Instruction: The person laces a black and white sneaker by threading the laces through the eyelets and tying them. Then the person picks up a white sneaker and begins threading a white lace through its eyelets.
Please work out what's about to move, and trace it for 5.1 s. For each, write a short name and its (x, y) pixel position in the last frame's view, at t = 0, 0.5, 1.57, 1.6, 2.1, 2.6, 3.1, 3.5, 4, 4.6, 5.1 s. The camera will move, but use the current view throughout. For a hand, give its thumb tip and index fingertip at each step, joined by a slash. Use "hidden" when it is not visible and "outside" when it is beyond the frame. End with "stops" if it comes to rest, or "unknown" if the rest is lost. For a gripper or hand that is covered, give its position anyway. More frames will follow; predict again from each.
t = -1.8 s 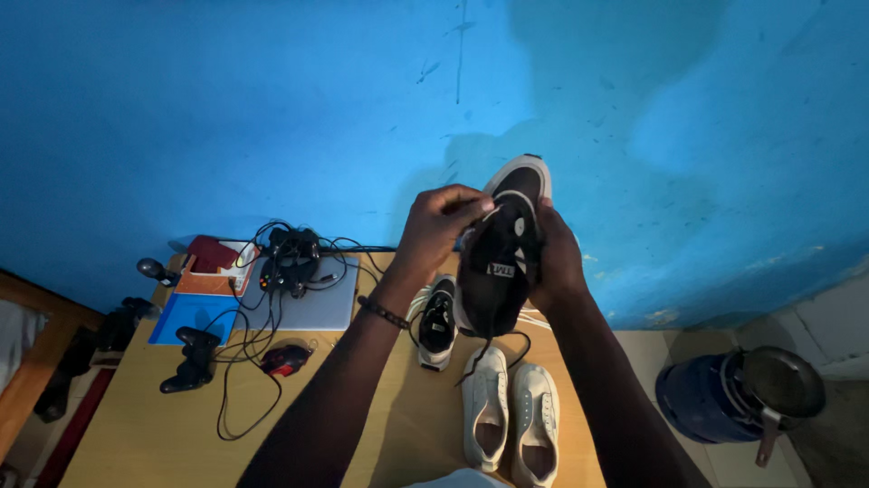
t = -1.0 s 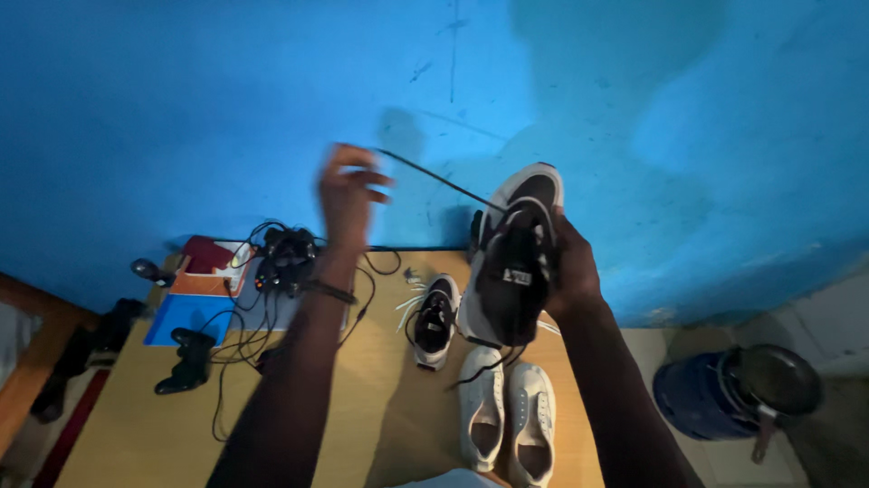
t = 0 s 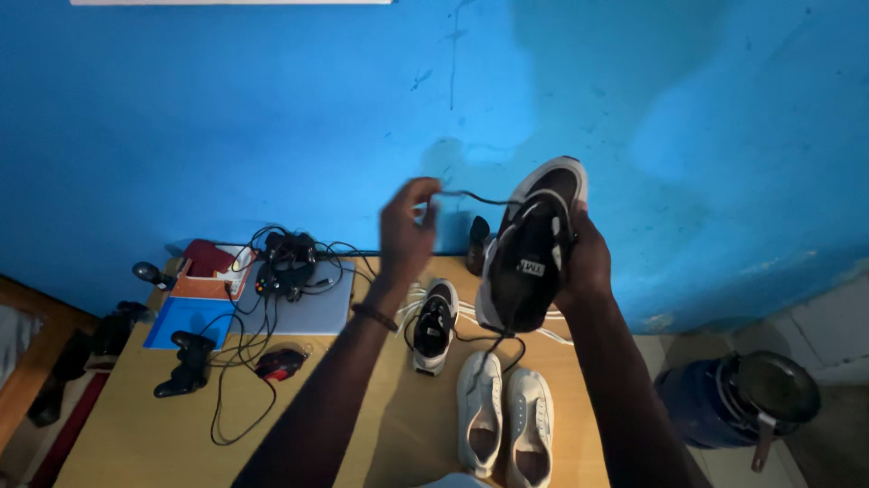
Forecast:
black and white sneaker: (532, 248) (520, 246) (521, 257) (521, 258) (517, 271) (499, 253) (523, 279) (484, 261) (490, 271) (478, 292) (485, 318)
black shoelace: (478, 198) (478, 191) (489, 240) (489, 242) (501, 379) (489, 314) (587, 311) (519, 309) (531, 281) (480, 258) (488, 333)
left hand: (442, 196)/(440, 180) (464, 186)/(461, 188) (487, 235)/(490, 245) (486, 239)/(488, 250) (464, 217)/(492, 221) (437, 227)/(445, 226) (493, 279)/(500, 251) (459, 252)/(465, 240) (465, 266)/(465, 256) (450, 271)/(461, 276) (470, 324)/(477, 316)
right hand: (581, 204)/(546, 201) (566, 200)/(547, 208) (563, 209)/(538, 212) (562, 211)/(535, 214) (547, 216)/(520, 228) (537, 254)/(536, 231) (527, 255)/(518, 247) (508, 213)/(552, 214) (531, 222)/(532, 214) (493, 222)/(484, 214) (478, 342)/(486, 328)

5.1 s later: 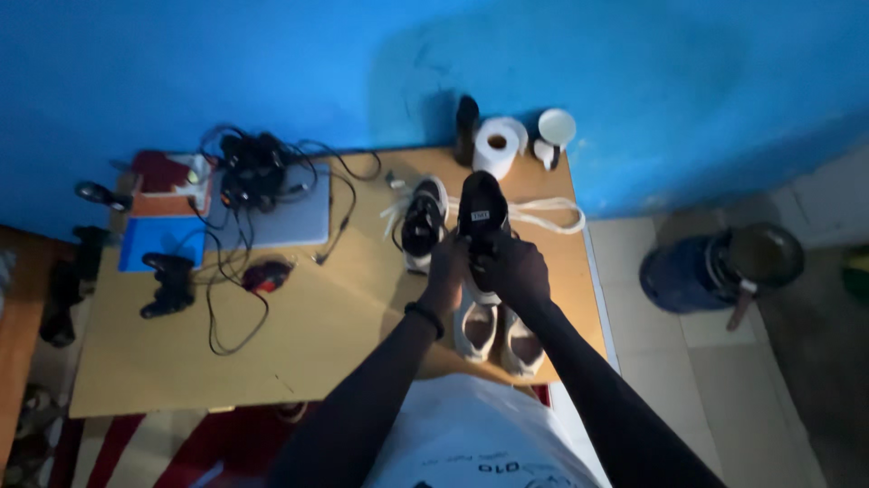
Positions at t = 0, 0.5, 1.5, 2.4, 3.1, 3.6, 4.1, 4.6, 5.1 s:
black and white sneaker: (483, 233) (488, 256) (500, 265) (509, 257) (513, 237) (508, 238) (492, 270) (498, 269) (500, 270)
black shoelace: (489, 251) (487, 266) (489, 276) (496, 278) (497, 256) (488, 260) (479, 276) (485, 272) (494, 279)
left hand: (466, 240)/(474, 230) (471, 260)/(481, 252) (479, 270)/(486, 263) (485, 256)/(486, 266) (483, 238)/(489, 239) (479, 240)/(483, 237) (475, 266)/(474, 268) (474, 279)/(476, 271) (485, 277)/(486, 272)
right hand: (478, 261)/(486, 246) (494, 267)/(489, 245) (489, 275)/(490, 271) (505, 275)/(504, 267) (502, 254)/(506, 247) (497, 260)/(497, 252) (483, 284)/(486, 278) (502, 273)/(496, 268) (500, 275)/(501, 270)

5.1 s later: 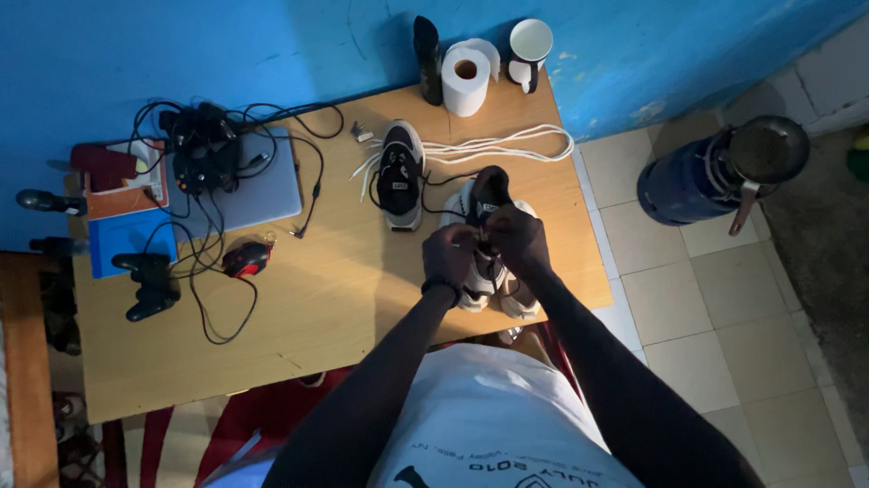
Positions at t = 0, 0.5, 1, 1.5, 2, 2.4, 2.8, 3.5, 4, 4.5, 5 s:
black and white sneaker: (487, 228) (482, 232) (480, 233) (478, 234) (482, 231) (477, 229) (476, 230) (478, 229) (474, 229) (477, 229) (437, 185)
black shoelace: (482, 239) (433, 224) (470, 235) (424, 234) (462, 237) (451, 236) (453, 240) (452, 237) (450, 242) (380, 276) (387, 279)
left hand: (472, 238)/(473, 232) (360, 216)/(369, 214) (467, 236)/(466, 228) (375, 232)/(373, 239) (465, 240)/(463, 228) (449, 241)/(441, 238) (446, 243)/(445, 242) (449, 238)/(449, 242) (446, 243)/(445, 246) (469, 224)/(474, 206) (460, 216)/(458, 206)
right hand: (489, 233)/(488, 228) (495, 225)/(497, 215) (486, 225)/(487, 217) (494, 231)/(494, 220) (495, 222)/(495, 206) (495, 225)/(493, 202) (492, 226)/(491, 200) (496, 224)/(499, 199) (495, 228)/(491, 203) (487, 236)/(500, 210) (477, 193)/(488, 180)

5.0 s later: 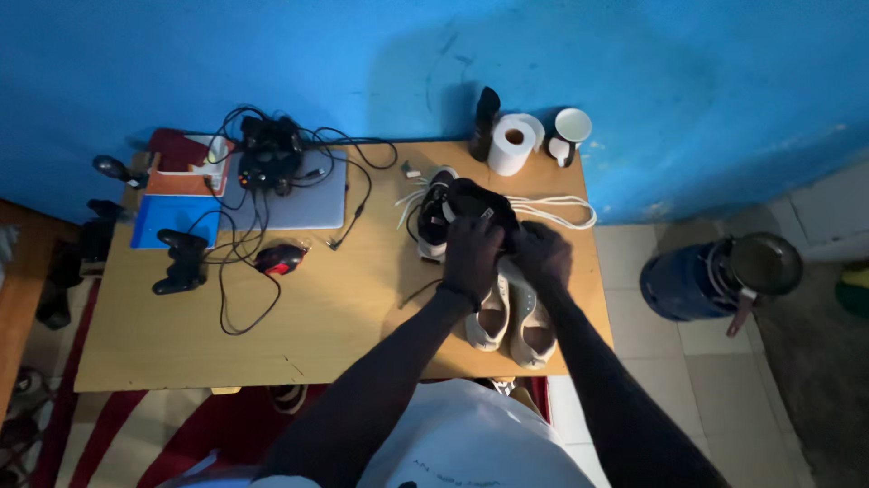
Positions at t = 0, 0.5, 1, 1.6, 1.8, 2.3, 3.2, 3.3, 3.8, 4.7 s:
black and white sneaker: (482, 220) (538, 161) (561, 174) (642, 234) (663, 243) (661, 218) (591, 203) (564, 216) (594, 197) (593, 179)
black shoelace: (421, 291) (514, 229) (574, 217) (658, 269) (673, 281) (730, 215) outside outside (624, 253) (617, 209)
left hand: (498, 248)/(498, 239) (529, 179)/(519, 159) (561, 168)/(562, 156) (616, 186)/(657, 199) (652, 208)/(680, 208) (646, 194)/(672, 191) (564, 190)/(578, 186) (562, 208)/(569, 207) (550, 173)/(589, 175) (574, 155)/(597, 152)
right hand: (514, 233)/(524, 225) (567, 152)/(571, 124) (604, 154)/(617, 125) (672, 204)/(682, 197) (700, 208)/(709, 205) (753, 208)/(771, 206) outside outside (635, 205)/(639, 200) (616, 215)/(620, 206)

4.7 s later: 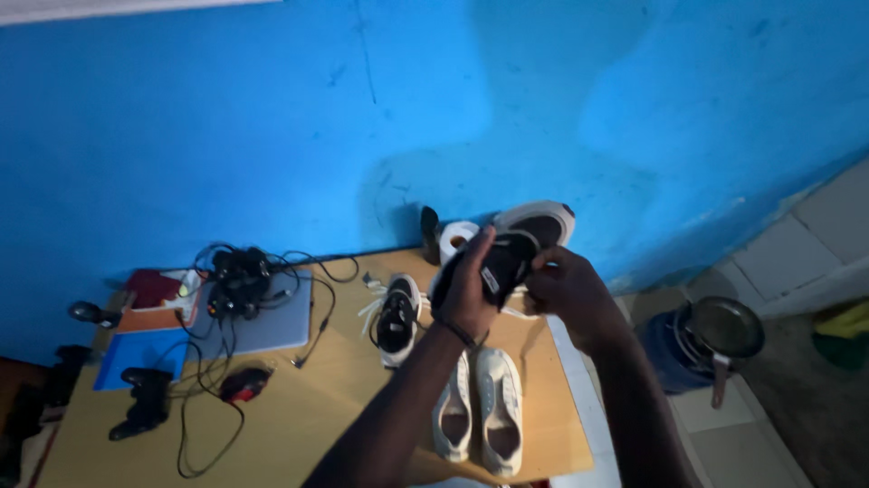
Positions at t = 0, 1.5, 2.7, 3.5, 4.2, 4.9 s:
black and white sneaker: (505, 253) (508, 269) (477, 237) (462, 234) (469, 222) (478, 222)
black shoelace: (530, 275) (524, 230) (565, 248) (555, 264) (489, 254) (474, 241)
left hand: (485, 237)/(505, 232) (500, 269)/(507, 251) (472, 245)/(484, 241) (441, 233)/(453, 213) (441, 229)/(463, 214) (447, 232)/(477, 220)
right hand: (529, 280)/(533, 273) (547, 193)/(542, 181) (636, 197)/(626, 181) (615, 160)/(576, 167) (496, 252)/(492, 244) (478, 242)/(484, 238)

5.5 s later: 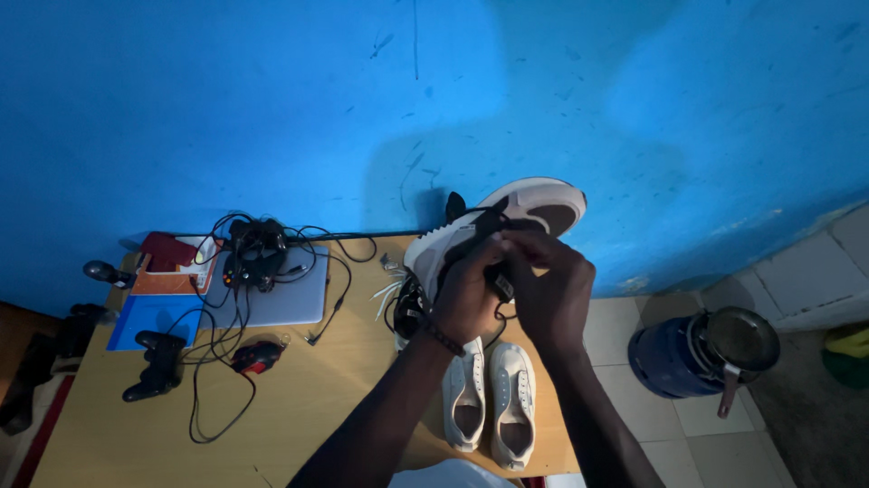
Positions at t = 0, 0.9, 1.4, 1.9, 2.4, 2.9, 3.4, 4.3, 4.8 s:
black and white sneaker: (500, 233) (477, 258) (482, 241) (483, 248) (524, 288) (536, 303) (530, 289) (521, 302) (505, 339)
black shoelace: (500, 230) (497, 202) (492, 231) (503, 231) (524, 223) (529, 274) (554, 255) (547, 275) (544, 326)
left hand: (496, 241)/(512, 239) (492, 254)/(500, 243) (460, 227)/(499, 221) (480, 230)/(512, 231) (524, 275)/(540, 272) (515, 256)/(525, 269) (523, 264)/(525, 255) (521, 272)/(527, 259) (534, 315)/(548, 294)
right hand: (507, 244)/(507, 229) (499, 228)/(523, 175) (496, 244)/(507, 215) (511, 237)/(517, 239) (530, 181)/(539, 150) (531, 272)/(528, 279) (579, 239)/(568, 241) (570, 269)/(562, 254) (525, 294)/(528, 295)

